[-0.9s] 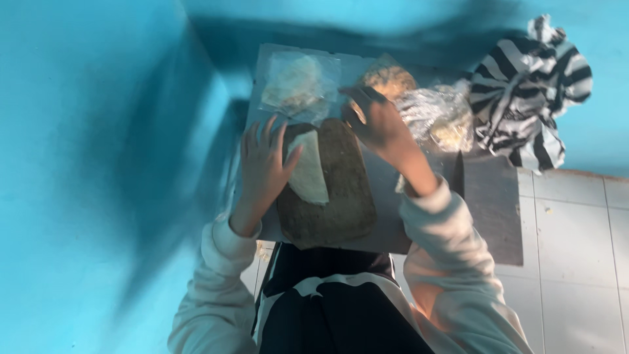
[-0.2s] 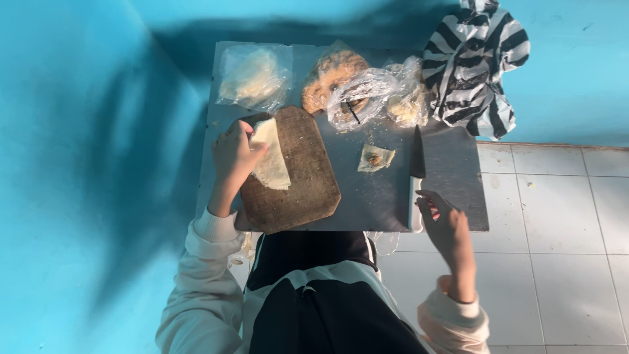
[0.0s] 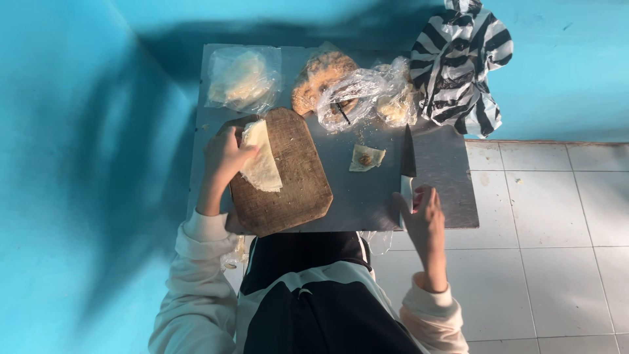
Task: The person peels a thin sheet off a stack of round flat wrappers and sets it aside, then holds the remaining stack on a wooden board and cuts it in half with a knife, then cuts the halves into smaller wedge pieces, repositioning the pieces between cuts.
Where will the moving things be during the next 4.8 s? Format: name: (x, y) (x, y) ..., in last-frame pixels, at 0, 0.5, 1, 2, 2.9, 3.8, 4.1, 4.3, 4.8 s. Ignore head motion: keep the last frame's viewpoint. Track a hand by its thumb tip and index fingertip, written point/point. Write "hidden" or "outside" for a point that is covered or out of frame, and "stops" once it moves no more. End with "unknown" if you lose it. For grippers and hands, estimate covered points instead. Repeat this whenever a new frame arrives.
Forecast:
folded stack of pale wrappers: (260, 157) (265, 158) (282, 160) (272, 148) (276, 150) (277, 146) (276, 145) (281, 150) (275, 148)
white-handled kitchen knife: (408, 176) (407, 179) (412, 190) (303, 167) (308, 175) (304, 171) (298, 166) (303, 175) (297, 172)
left hand: (257, 147)/(239, 134) (266, 144)/(257, 137) (292, 147)/(291, 134) (271, 168)/(263, 149) (276, 169)/(273, 155) (274, 181)/(276, 155) (275, 181)/(277, 154) (277, 182)/(278, 161) (278, 177)/(274, 160)
right hand: (397, 196)/(418, 191) (404, 195)/(417, 197) (420, 211)/(423, 208) (328, 188)/(319, 172) (321, 192)/(326, 183) (317, 191)/(325, 185) (307, 183)/(316, 177) (312, 190)/(321, 186) (303, 187)/(312, 181)

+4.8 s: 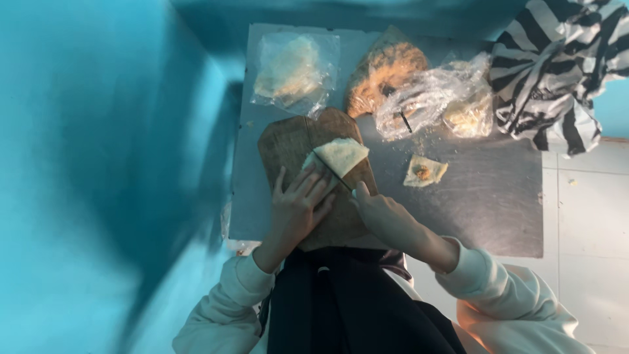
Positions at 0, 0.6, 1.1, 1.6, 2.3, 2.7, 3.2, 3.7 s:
white-handled kitchen knife: (349, 188) (350, 190) (353, 198) (353, 196) (352, 194) (352, 196) (355, 199) (346, 193)
right hand: (354, 204)/(364, 197) (357, 205)/(368, 200) (357, 213)/(372, 208) (361, 213)/(371, 208) (356, 211)/(369, 206) (355, 223)/(370, 209) (363, 219)/(375, 211) (351, 210)/(363, 198)

